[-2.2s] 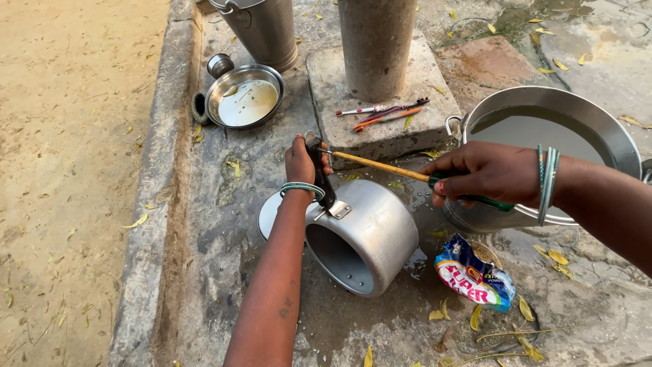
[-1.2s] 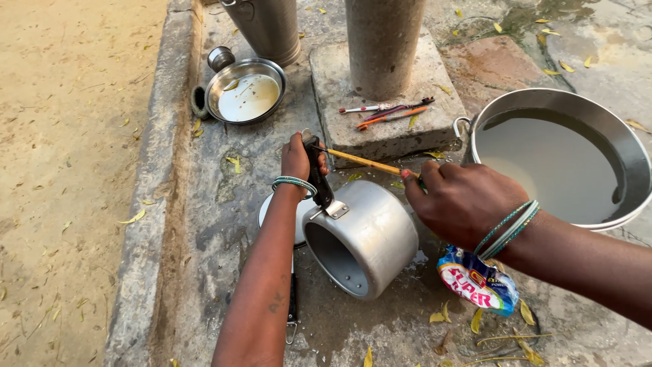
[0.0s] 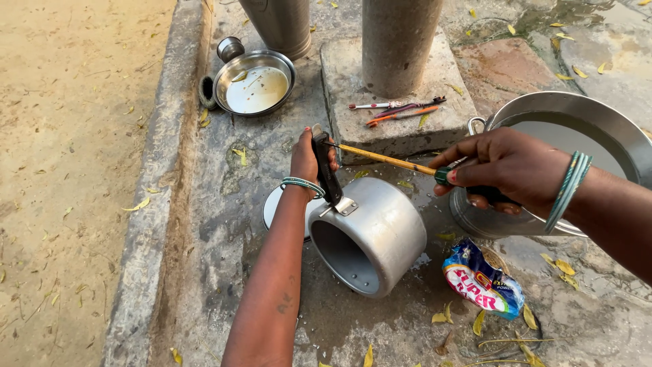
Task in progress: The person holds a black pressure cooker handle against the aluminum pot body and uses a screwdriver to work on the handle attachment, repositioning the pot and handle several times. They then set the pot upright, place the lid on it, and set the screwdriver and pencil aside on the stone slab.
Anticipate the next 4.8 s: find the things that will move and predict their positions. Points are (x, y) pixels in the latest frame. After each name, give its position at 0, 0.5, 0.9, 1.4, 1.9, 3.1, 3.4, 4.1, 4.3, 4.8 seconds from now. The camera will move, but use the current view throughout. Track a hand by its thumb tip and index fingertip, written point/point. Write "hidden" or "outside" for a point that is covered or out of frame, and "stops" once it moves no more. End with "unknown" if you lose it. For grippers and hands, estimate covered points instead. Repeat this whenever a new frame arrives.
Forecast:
screwdriver with yellow shaft and green handle: (426, 170) (417, 167) (419, 183) (430, 166) (430, 153) (431, 172) (433, 157) (433, 162) (433, 164) (433, 177)
left hand: (306, 126)/(330, 143) (306, 130)/(328, 146) (334, 134)/(337, 141) (301, 120)/(336, 139) (301, 117)/(336, 139) (313, 120)/(334, 140) (312, 120)/(333, 141) (315, 118)/(337, 139) stops
right hand: (449, 178)/(428, 169) (442, 195)/(423, 173) (439, 212)/(436, 166) (455, 180)/(445, 167) (449, 171)/(428, 135) (445, 190)/(470, 173) (457, 172)/(470, 167) (449, 183)/(452, 167) (454, 180)/(450, 166) (458, 176)/(448, 182)

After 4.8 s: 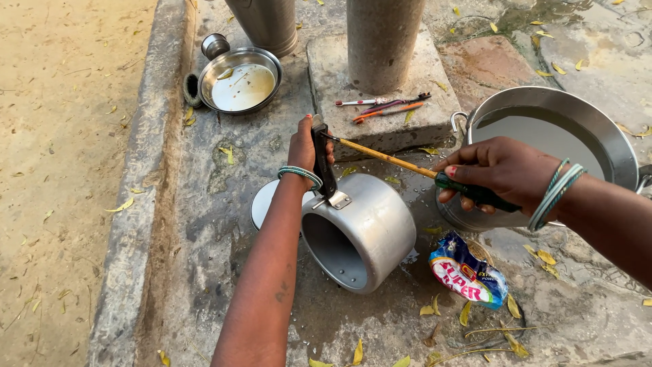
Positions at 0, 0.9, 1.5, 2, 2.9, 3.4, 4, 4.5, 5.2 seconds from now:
screwdriver with yellow shaft and green handle: (423, 171) (425, 144) (419, 179) (418, 178) (427, 153) (421, 156) (419, 184) (421, 174) (424, 130)
right hand: (447, 169)/(437, 176) (453, 155)/(473, 145) (435, 186)/(440, 208) (437, 186)/(438, 202) (449, 166)/(455, 164) (439, 167)/(438, 156) (439, 208)/(430, 174) (440, 193)/(438, 174) (458, 119)/(432, 123)

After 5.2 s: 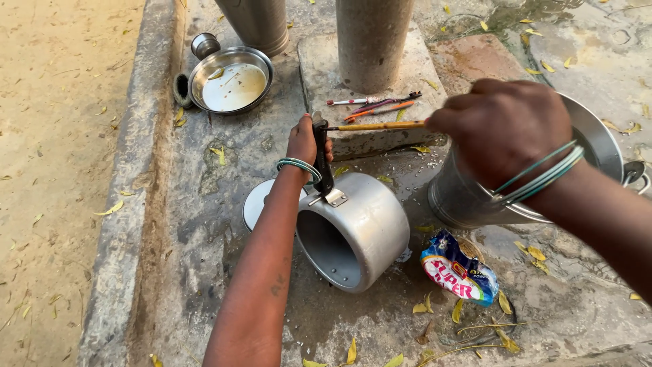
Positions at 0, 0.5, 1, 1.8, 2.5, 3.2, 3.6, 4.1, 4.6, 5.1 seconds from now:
screwdriver with yellow shaft and green handle: (418, 124) (414, 164) (401, 171) (416, 133) (347, 127) (397, 157) (404, 176) (403, 179) (413, 162) (434, 113)
left hand: (306, 115)/(329, 129) (294, 116)/(310, 135) (292, 115)/(310, 134) (296, 114)/(315, 134) (311, 119)/(315, 132) (297, 116)/(314, 119) (302, 114)/(323, 113) (303, 114)/(324, 115) (307, 114)/(326, 113) (316, 109)/(336, 111)
right hand: (451, 113)/(425, 117) (429, 166)/(428, 156) (425, 173)/(437, 203) (447, 165)/(461, 139) (314, 173)/(340, 154) (427, 173)/(419, 169) (435, 187)/(422, 184) (429, 186)/(421, 189) (442, 164)/(443, 182) (470, 113)/(475, 112)

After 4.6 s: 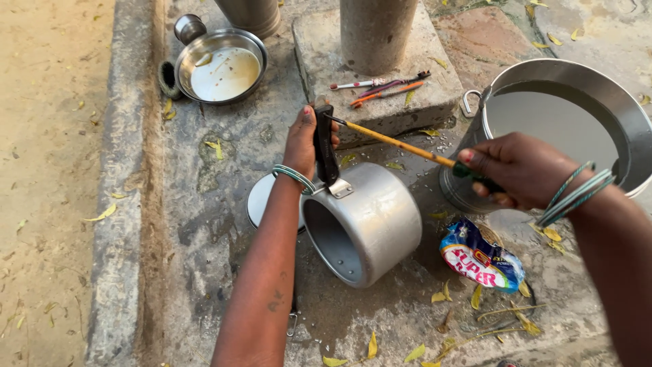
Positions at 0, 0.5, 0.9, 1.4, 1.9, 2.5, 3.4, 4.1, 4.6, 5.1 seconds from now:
screwdriver with yellow shaft and green handle: (428, 155) (454, 102) (441, 123) (426, 134) (418, 138) (430, 134) (413, 150) (413, 147) (411, 127) (415, 125)
left hand: (307, 107)/(326, 105) (316, 101)/(337, 101) (313, 101)/(333, 102) (299, 104)/(319, 106) (297, 106)/(316, 107) (302, 105)/(324, 113) (294, 109)/(310, 113) (293, 111)/(310, 118) (280, 113)/(298, 116) (284, 113)/(293, 121)
right hand: (461, 156)/(460, 175) (496, 101)/(499, 100) (469, 139)/(473, 133) (465, 160)/(434, 145) (439, 147)/(444, 136) (451, 142)/(448, 132) (436, 165)/(437, 146) (437, 161)/(429, 149) (429, 145)/(416, 131) (432, 115)/(457, 140)

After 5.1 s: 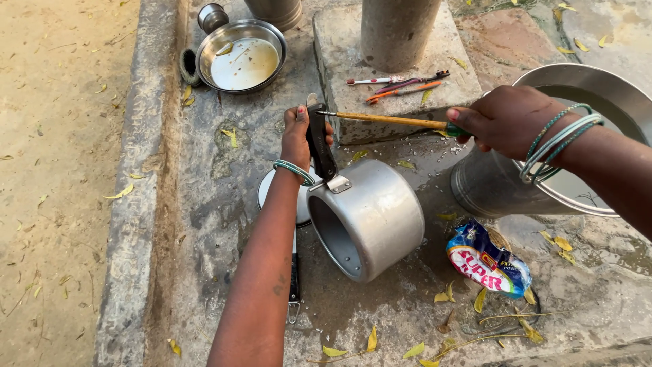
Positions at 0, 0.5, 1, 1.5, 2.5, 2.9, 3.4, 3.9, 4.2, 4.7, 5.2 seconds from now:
screwdriver with yellow shaft and green handle: (428, 123) (431, 119) (424, 127) (431, 139) (432, 125) (429, 125) (435, 112) (439, 134) (431, 153) (428, 152) (433, 142)
left hand: (299, 106)/(307, 115) (305, 105)/(313, 114) (298, 104)/(310, 111) (301, 103)/(314, 109) (298, 103)/(315, 109) (302, 102)/(317, 103) (301, 101)/(316, 105) (302, 100)/(318, 102) (305, 102)/(319, 99) (302, 101)/(320, 107) (308, 102)/(326, 108)
right hand: (446, 114)/(470, 141) (450, 131)/(487, 131) (448, 139)/(454, 134) (451, 137)/(459, 151) (450, 145)/(462, 118) (459, 130)/(450, 122) (461, 126)/(462, 125) (466, 162)/(455, 135) (456, 173)/(441, 154) (452, 163)/(437, 154) (458, 147)/(444, 146)

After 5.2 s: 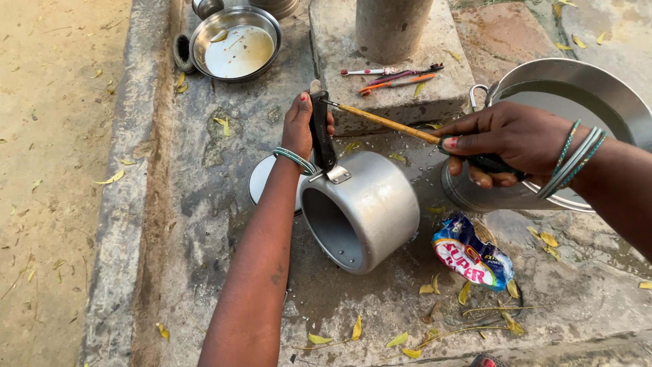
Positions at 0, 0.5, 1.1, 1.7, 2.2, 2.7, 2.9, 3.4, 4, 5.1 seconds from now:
screwdriver with yellow shaft and green handle: (425, 137) (428, 133) (429, 128) (416, 111) (408, 148) (428, 120) (428, 108) (410, 111) (413, 119) (420, 123)
right hand: (449, 141)/(436, 141) (450, 141)/(440, 136) (447, 140)/(435, 127) (431, 113)/(437, 109) (441, 171)/(419, 120) (459, 140)/(463, 122) (458, 120)/(456, 103) (427, 125)/(422, 98) (437, 134)/(421, 96) (429, 126)/(443, 123)

